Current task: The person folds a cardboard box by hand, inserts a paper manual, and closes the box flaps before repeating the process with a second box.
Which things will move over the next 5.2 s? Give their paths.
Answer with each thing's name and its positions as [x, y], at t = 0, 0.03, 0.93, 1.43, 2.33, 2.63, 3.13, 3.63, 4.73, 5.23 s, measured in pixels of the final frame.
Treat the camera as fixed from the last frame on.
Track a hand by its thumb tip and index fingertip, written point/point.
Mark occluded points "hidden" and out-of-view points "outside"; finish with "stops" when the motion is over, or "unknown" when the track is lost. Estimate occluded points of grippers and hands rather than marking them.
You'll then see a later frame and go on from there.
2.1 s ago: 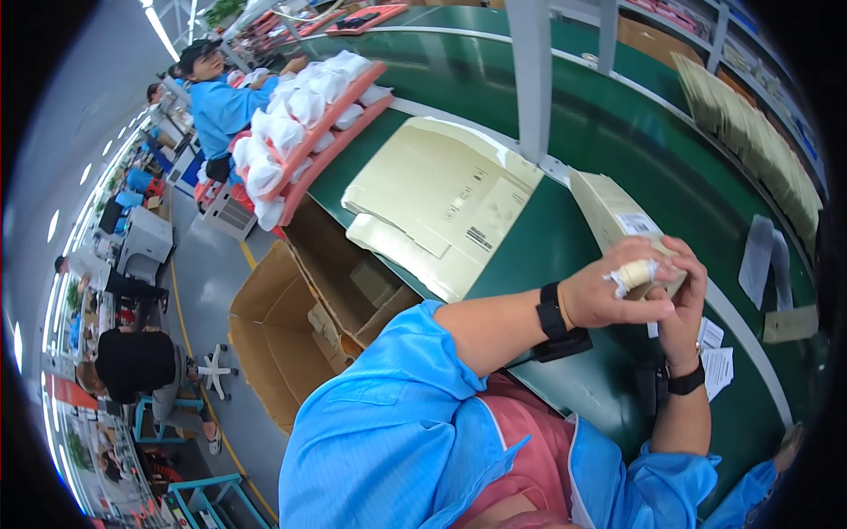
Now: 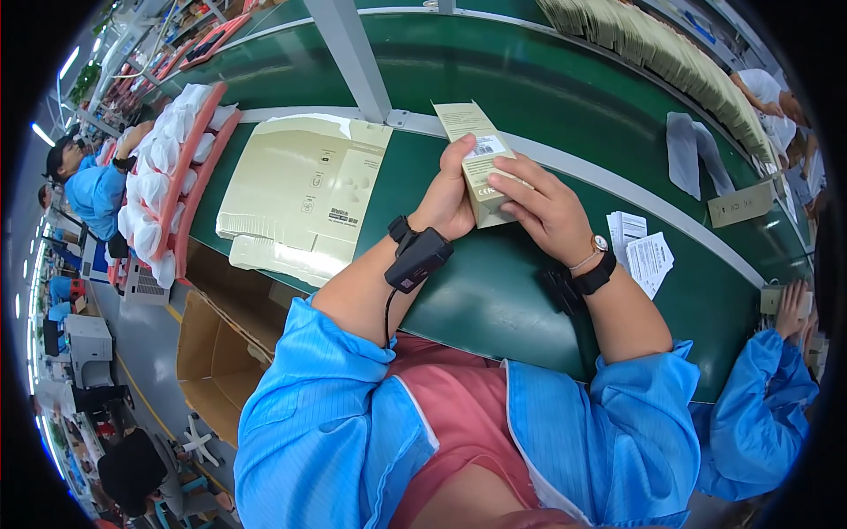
beige cardboard box: [479, 161] [476, 159] [464, 145] [467, 135] [466, 120] [524, 169] [504, 168] [591, 96] [670, 140] [670, 140]
white paper manual: hidden hidden [552, 218] [540, 211] [618, 140] [598, 147] [590, 153] hidden hidden hidden
left hand: [470, 135]/[498, 139] [467, 134]/[497, 138] [456, 129]/[451, 122] [470, 138]/[442, 122] [509, 173]/[474, 113] [537, 219]/[530, 142] [535, 214]/[526, 140] [521, 188]/[508, 135] [387, 158]/[356, 127] [355, 170]/[317, 129]
right hand: [507, 205]/[493, 175] [506, 206]/[491, 176] [534, 209]/[519, 161] [541, 221]/[535, 187] [633, 155]/[628, 147] [625, 171]/[624, 166] [587, 165]/[588, 141] [624, 143]/[634, 128] [518, 198]/[500, 170] [515, 206]/[500, 183]

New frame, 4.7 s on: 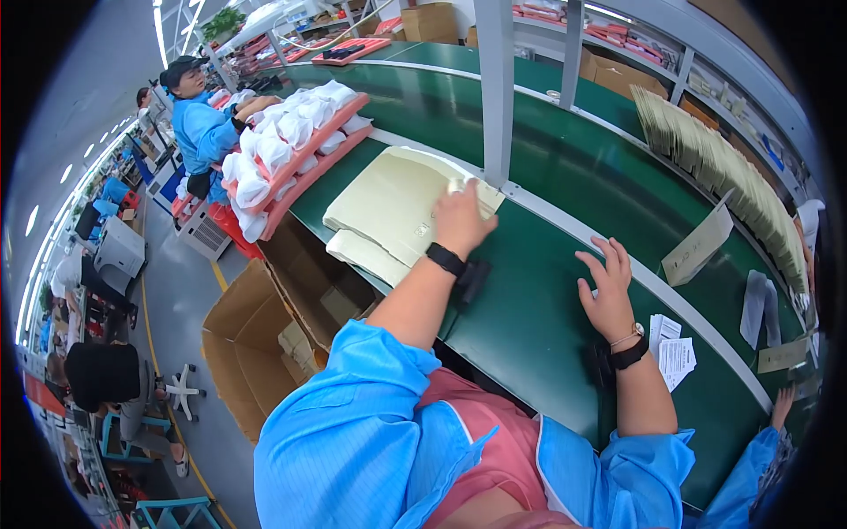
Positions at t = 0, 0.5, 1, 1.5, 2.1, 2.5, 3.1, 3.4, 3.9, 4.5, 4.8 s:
beige cardboard box: [408, 205] [406, 207] [608, 226] [594, 250] [580, 259] [586, 256] [583, 257] [585, 255] [582, 238] [568, 216] [561, 193]
white paper manual: [617, 315] [617, 315] [617, 315] [617, 315] [617, 315] [617, 315] [617, 315] [617, 315] [611, 308] [603, 301] [599, 297]
left hand: [494, 219]/[478, 183] [467, 218]/[448, 172] [605, 244]/[590, 198] [580, 257]/[581, 196] [579, 288]/[567, 216] [575, 280]/[589, 249] [581, 280]/[588, 265] [564, 252]/[566, 209] [566, 221]/[590, 228] [578, 233]/[579, 227] [575, 232]/[548, 202]
right hand: [588, 283]/[583, 256] [583, 290]/[578, 267] [623, 258]/[629, 235] [600, 290]/[628, 226] [593, 288]/[611, 232] [600, 281]/[614, 234] [586, 280]/[608, 249] [592, 276]/[615, 248] [598, 278]/[598, 263] [593, 276]/[595, 264] [599, 301]/[603, 280]

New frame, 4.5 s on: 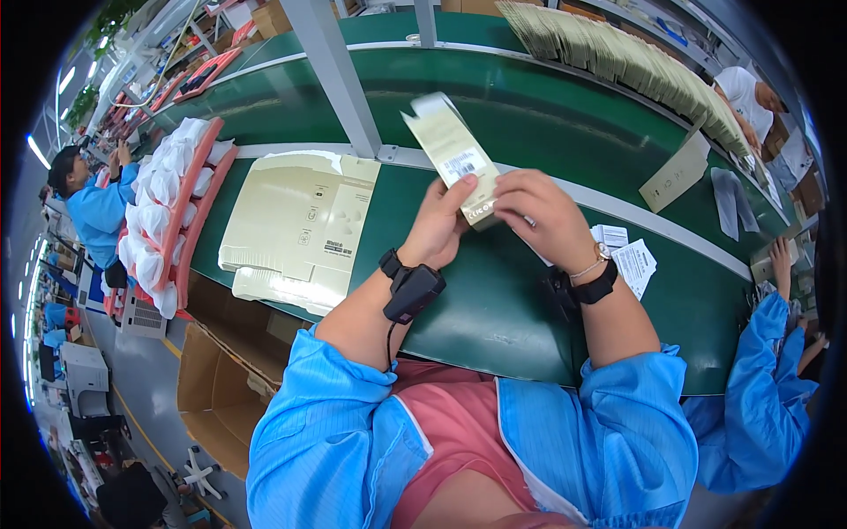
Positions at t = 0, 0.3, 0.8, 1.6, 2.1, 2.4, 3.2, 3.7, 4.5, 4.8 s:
beige cardboard box: [455, 159] [442, 136] [455, 139] [457, 139] [470, 138] [526, 179] [537, 151] [607, 125] [606, 154] [606, 154]
white paper manual: [530, 231] [524, 229] [526, 229] [530, 229] [542, 160] [584, 172] hidden hidden hidden hidden
left hand: [471, 175]/[473, 165] [467, 175]/[429, 152] [475, 182]/[440, 153] [476, 183]/[444, 152] [485, 192]/[451, 152] [505, 227]/[488, 169] [505, 214]/[480, 162] [504, 259]/[511, 232] [510, 248]/[520, 183] [514, 220]/[519, 179]
right hand: [504, 216]/[500, 203] [525, 233]/[521, 210] [523, 235]/[515, 216] [528, 243]/[523, 213] [563, 167]/[559, 163] [614, 173]/[623, 172] [556, 170]/[571, 153] [607, 149]/[617, 122] [483, 241]/[477, 191] [505, 204]/[502, 167]

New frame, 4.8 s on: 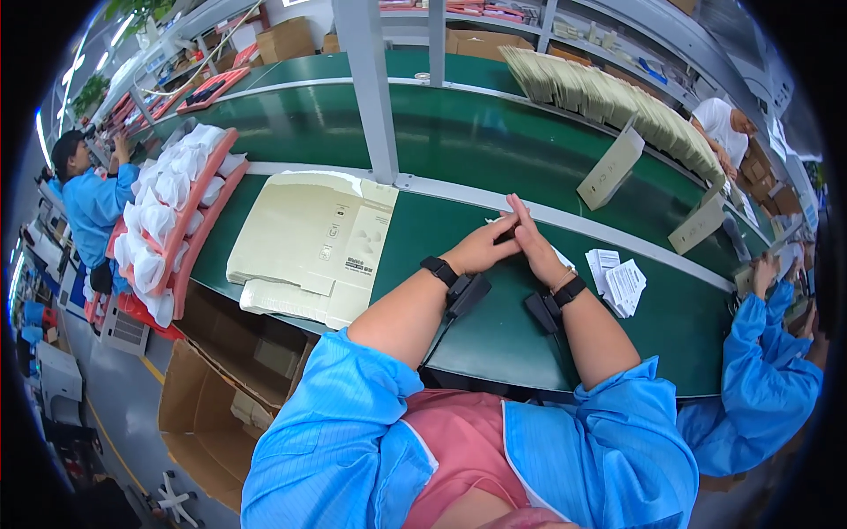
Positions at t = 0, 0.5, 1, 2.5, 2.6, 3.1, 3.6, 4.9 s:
beige cardboard box: [315, 235] [315, 235] [315, 235] [315, 235] [315, 235] [307, 237] [314, 236] [463, 200]
left hand: [521, 246]/[524, 210] [500, 228]/[504, 220] [500, 232]/[506, 227] [500, 239]/[504, 227] [501, 241]/[505, 227] [407, 213]/[381, 183] [384, 219]/[342, 180] [470, 228]/[504, 186]
right hand: [514, 231]/[510, 199] [537, 234]/[529, 218] [540, 235]/[531, 222] [536, 236]/[528, 222] [536, 238]/[529, 224] [529, 235]/[523, 221] [528, 234]/[522, 221] [531, 217]/[535, 206]

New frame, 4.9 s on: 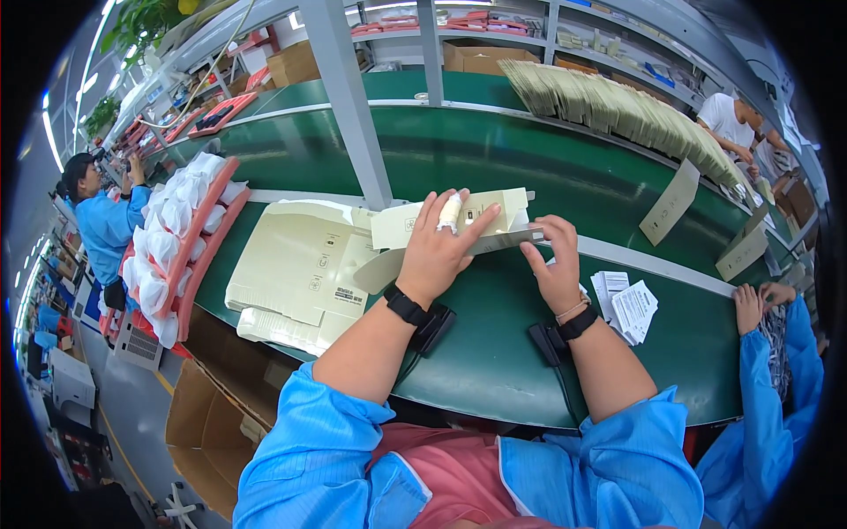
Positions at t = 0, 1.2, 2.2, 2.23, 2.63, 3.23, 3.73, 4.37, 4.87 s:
beige cardboard box: [453, 225] [465, 232] [470, 235] [470, 235] [469, 239] [470, 241] [498, 201] [458, 205] [461, 207]
white paper manual: hidden [578, 288] [578, 288] [578, 288] [578, 288] [578, 288] [578, 288] [546, 272] [544, 273]
left hand: [465, 253]/[496, 208] [477, 252]/[512, 234] [484, 265]/[499, 238] [484, 265]/[499, 237] [485, 267]/[511, 244] [488, 269]/[519, 255] [477, 245]/[442, 182] [469, 233]/[430, 188] [473, 235]/[435, 190]
right hand: [530, 239]/[534, 227] [505, 268]/[507, 245] [505, 266]/[511, 234] [507, 264]/[513, 235] [519, 258]/[526, 225] [510, 262]/[518, 226] [533, 253]/[544, 210] [550, 283]/[538, 250] [550, 283]/[543, 264]

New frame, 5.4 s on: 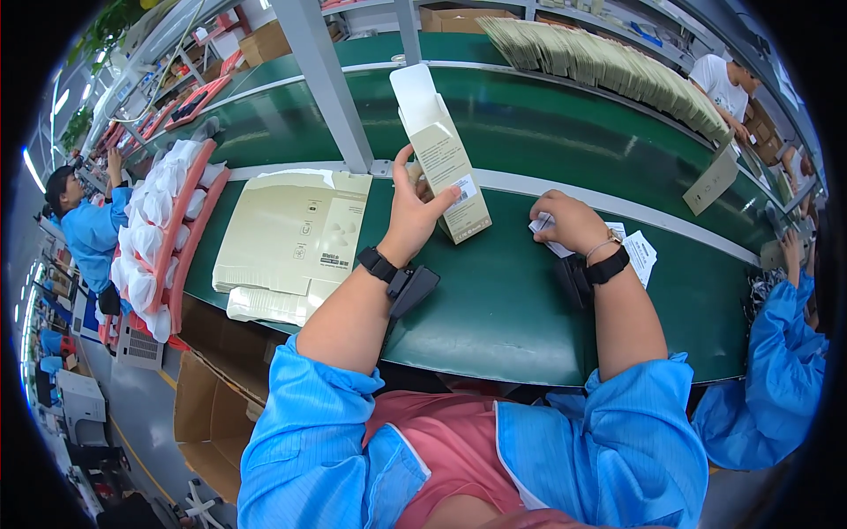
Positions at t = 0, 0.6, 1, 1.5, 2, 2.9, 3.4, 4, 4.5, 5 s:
beige cardboard box: [444, 161] [442, 161] [445, 161] [478, 163] [491, 182] [588, 134] [615, 138] stops
beige cardboard box: [294, 231] [294, 231] [294, 231] [294, 231] [294, 231] [285, 232] [296, 229] [436, 216] [447, 186] [459, 186]
white paper manual: [545, 229] [553, 207] [544, 206] [551, 155] [532, 181] hidden hidden hidden hidden hidden
white paper manual: hidden [557, 217] [547, 221] [540, 222] stops
right hand: [541, 238]/[538, 220] [561, 182]/[551, 175] [554, 185]/[553, 181] [591, 163]/[588, 158] [556, 179]/[552, 177] [604, 153]/[614, 126] [517, 205]/[502, 187] [496, 195]/[490, 186] [518, 181]/[510, 170] [526, 184]/[526, 166]

